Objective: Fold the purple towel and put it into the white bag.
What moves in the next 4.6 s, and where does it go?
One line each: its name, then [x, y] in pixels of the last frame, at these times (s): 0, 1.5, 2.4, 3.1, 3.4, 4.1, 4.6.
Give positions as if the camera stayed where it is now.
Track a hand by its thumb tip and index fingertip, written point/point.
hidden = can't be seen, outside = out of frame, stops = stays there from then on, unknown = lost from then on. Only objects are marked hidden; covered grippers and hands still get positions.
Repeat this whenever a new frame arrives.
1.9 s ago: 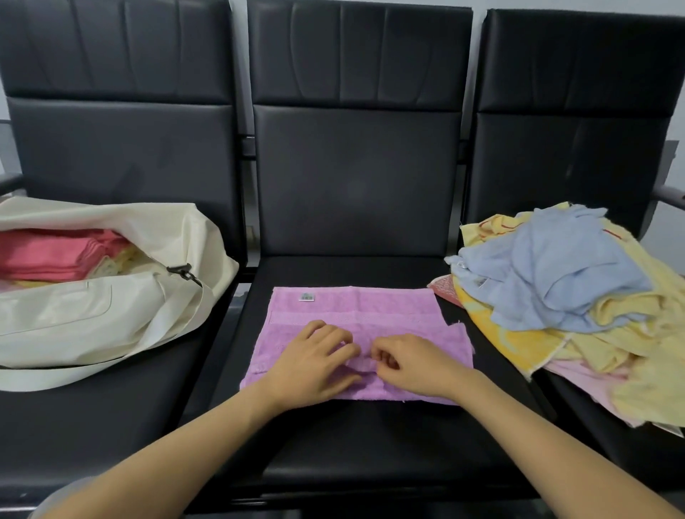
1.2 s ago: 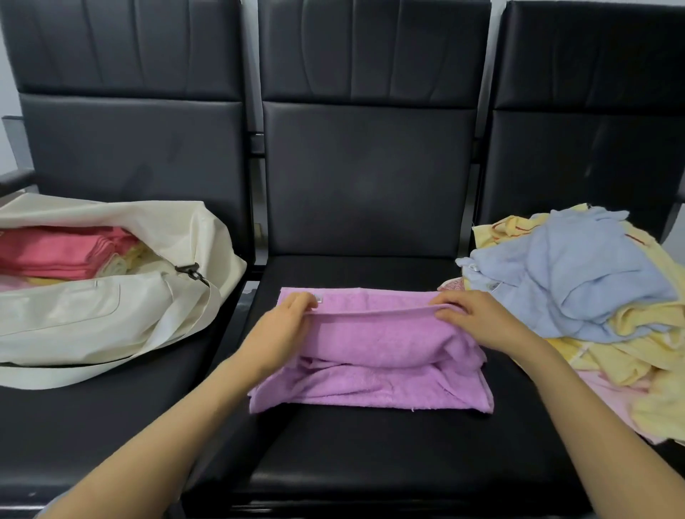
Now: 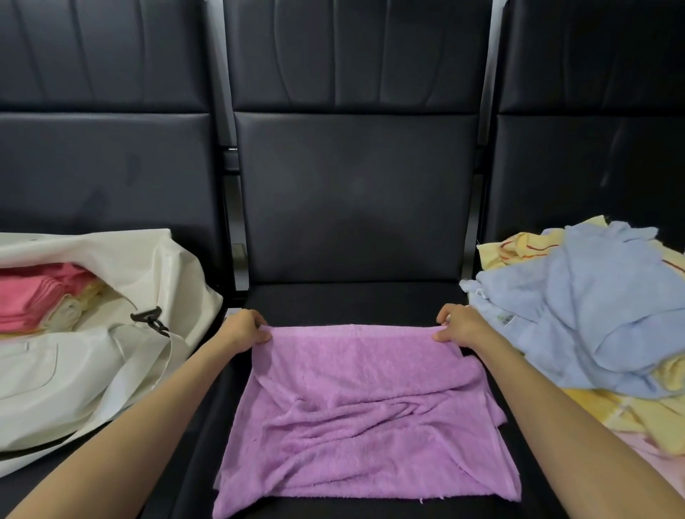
purple towel: [366, 412] [389, 451] [371, 447] [378, 453] [375, 453] [360, 451] [359, 446]
left hand: [267, 334]/[263, 326] [92, 128]/[93, 155] [181, 400]/[194, 385] [261, 359]/[257, 375] [266, 360]/[255, 382] [271, 383]/[253, 389] [281, 397]/[302, 359]
right hand: [435, 334]/[438, 324] outside/[665, 123] [578, 363]/[575, 371] [500, 377]/[494, 376] [480, 376]/[483, 396] [382, 463]/[379, 406] [386, 426]/[383, 387]

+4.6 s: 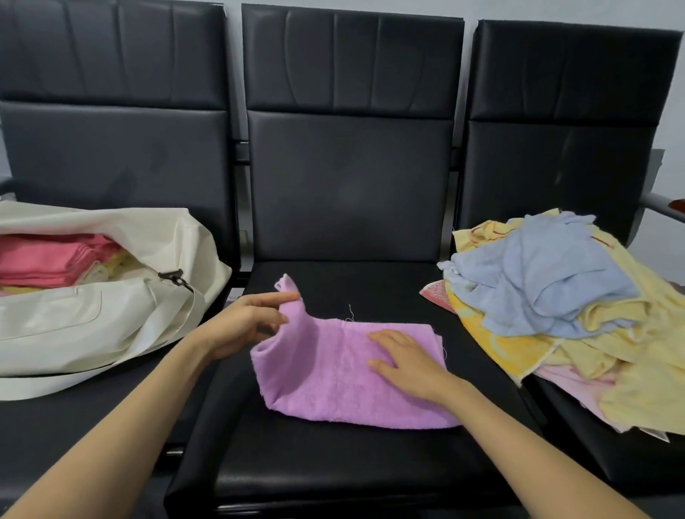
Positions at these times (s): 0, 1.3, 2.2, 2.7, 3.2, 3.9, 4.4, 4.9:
purple towel: [348, 369] [405, 373] [402, 374] [405, 356] [397, 344] [352, 345] [339, 342] [314, 331]
left hand: [289, 325]/[304, 301] [372, 363]/[371, 338] [359, 362]/[349, 333] [397, 320]/[398, 323] [352, 306]/[361, 310] [312, 359]/[319, 311] [299, 357]/[295, 332] [285, 315]/[267, 290]
right hand: [370, 356]/[368, 332] [422, 363]/[451, 338] [428, 380]/[440, 339] [403, 391]/[421, 348] [416, 308]/[417, 304] [382, 356]/[386, 334] [377, 336]/[381, 306] [356, 312]/[364, 289]

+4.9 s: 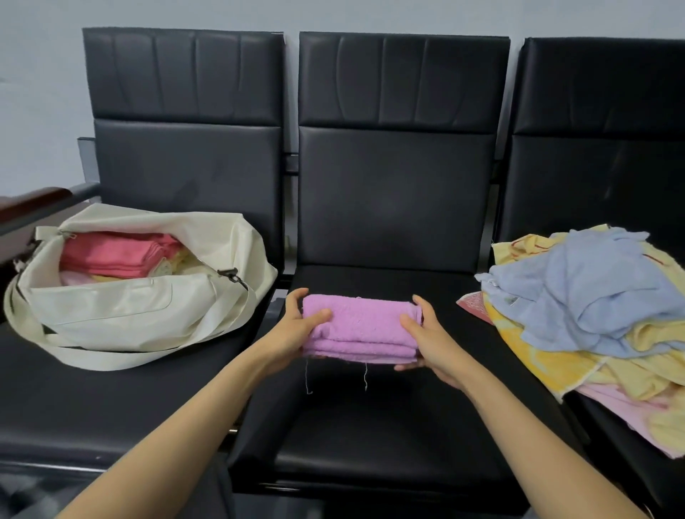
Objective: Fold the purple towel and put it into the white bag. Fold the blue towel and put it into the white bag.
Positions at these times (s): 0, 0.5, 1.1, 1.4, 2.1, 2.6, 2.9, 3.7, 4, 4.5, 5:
purple towel: [361, 327] [257, 261] [127, 268] [98, 271] [88, 268] [88, 269] [101, 275] stops
left hand: [331, 313]/[315, 290] [221, 265]/[227, 249] [69, 272]/[94, 261] [60, 266]/[72, 256] [33, 274]/[30, 280] [25, 265]/[20, 264] [73, 288]/[79, 280] [158, 247]/[166, 250] [314, 263]/[320, 264] [531, 326]/[531, 317] [578, 305]/[585, 317]
right hand: [396, 315]/[404, 294] [286, 261]/[270, 251] [150, 265]/[141, 255] [117, 273]/[106, 262] [72, 275]/[53, 255] [66, 282]/[53, 266] [120, 273]/[112, 278] [216, 248]/[207, 246] [368, 262]/[359, 254] [585, 327]/[582, 313] [593, 320]/[580, 322]

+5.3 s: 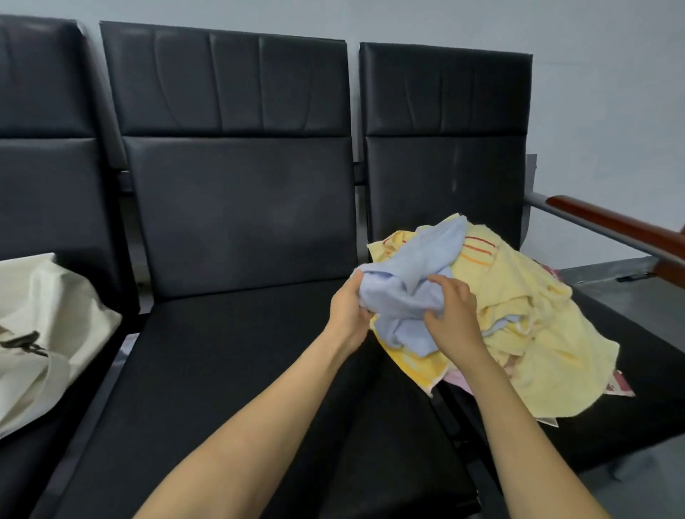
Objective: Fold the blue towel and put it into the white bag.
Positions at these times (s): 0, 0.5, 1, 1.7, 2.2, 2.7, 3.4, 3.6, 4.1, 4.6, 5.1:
light blue towel: [412, 287] [268, 390] [245, 391] [229, 388] [252, 401] [265, 395] [253, 401] [242, 394] [252, 385] [246, 390] [260, 436]
left hand: [364, 271]/[379, 277] [226, 314]/[238, 319] [159, 329]/[176, 337] [132, 313]/[135, 325] [215, 420]/[198, 418] [233, 468]/[238, 407] [210, 389]/[222, 388] [200, 374]/[203, 374] [196, 383]/[204, 384] [220, 420]/[225, 402] [217, 494]/[226, 465]
right hand: [431, 307]/[428, 278] [245, 408]/[223, 400] [248, 329]/[246, 335] [235, 375]/[255, 371] [268, 373]/[293, 384] [257, 408]/[259, 403] [246, 407]/[249, 381] [236, 380]/[244, 365] [247, 390]/[269, 373] [276, 365]/[285, 376] [314, 450]/[321, 433]

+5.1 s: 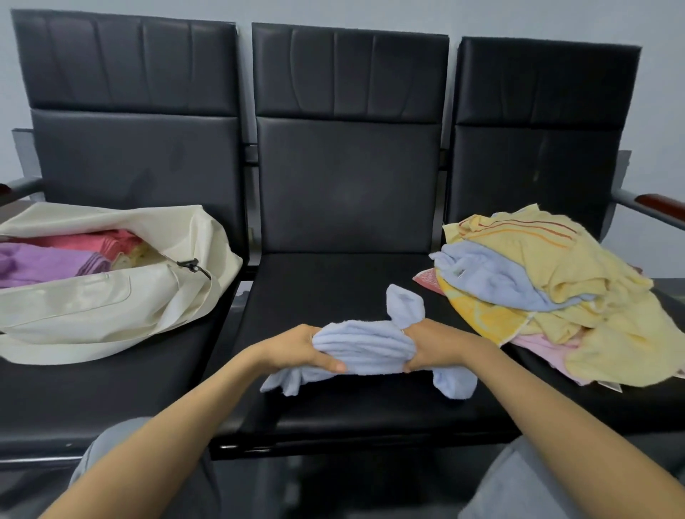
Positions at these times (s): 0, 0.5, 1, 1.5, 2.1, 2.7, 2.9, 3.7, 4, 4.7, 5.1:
light blue towel: [366, 348] [371, 325] [358, 251] [355, 317] [360, 351] [360, 346] [361, 346] [357, 347] [360, 356] stops
left hand: [343, 373]/[345, 360] [336, 297]/[344, 283] [291, 203]/[293, 198] [314, 352]/[307, 340] [350, 331]/[348, 329] [361, 304]/[358, 309] [367, 298]/[371, 303] [280, 286]/[274, 299] [286, 283]/[277, 294] [274, 298]/[264, 292] [272, 304]/[264, 300]
right hand: [404, 368]/[413, 354] [411, 301]/[413, 287] [430, 210]/[424, 195] [415, 354]/[414, 345] [384, 336]/[380, 332] [372, 328]/[383, 320] [367, 309]/[365, 298] [402, 289]/[401, 291] [402, 290]/[401, 291] [404, 294]/[404, 287] [406, 298]/[407, 292]

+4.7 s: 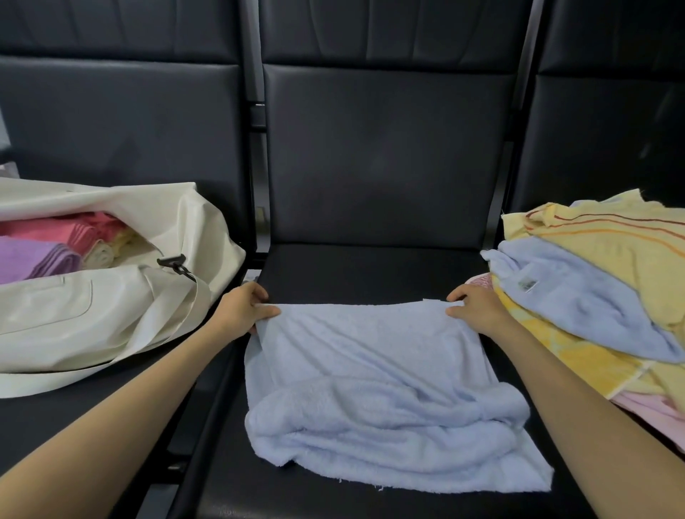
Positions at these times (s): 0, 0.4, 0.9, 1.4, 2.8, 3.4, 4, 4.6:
light blue towel: [385, 396] [383, 394] [380, 387] [410, 255] [385, 385] [381, 386] [386, 392] [373, 391]
left hand: [279, 309]/[267, 301] [276, 317]/[266, 313] [269, 298]/[240, 304] [180, 72]/[162, 65] [238, 305]/[231, 323] [266, 303]/[259, 319] [354, 343]/[352, 347] [434, 358]/[428, 365]
right hand: [449, 310]/[448, 299] [453, 317]/[454, 308] [500, 302]/[492, 303] outside [536, 323]/[526, 338] [497, 319]/[490, 323] [468, 327]/[467, 329] [470, 358]/[485, 357]

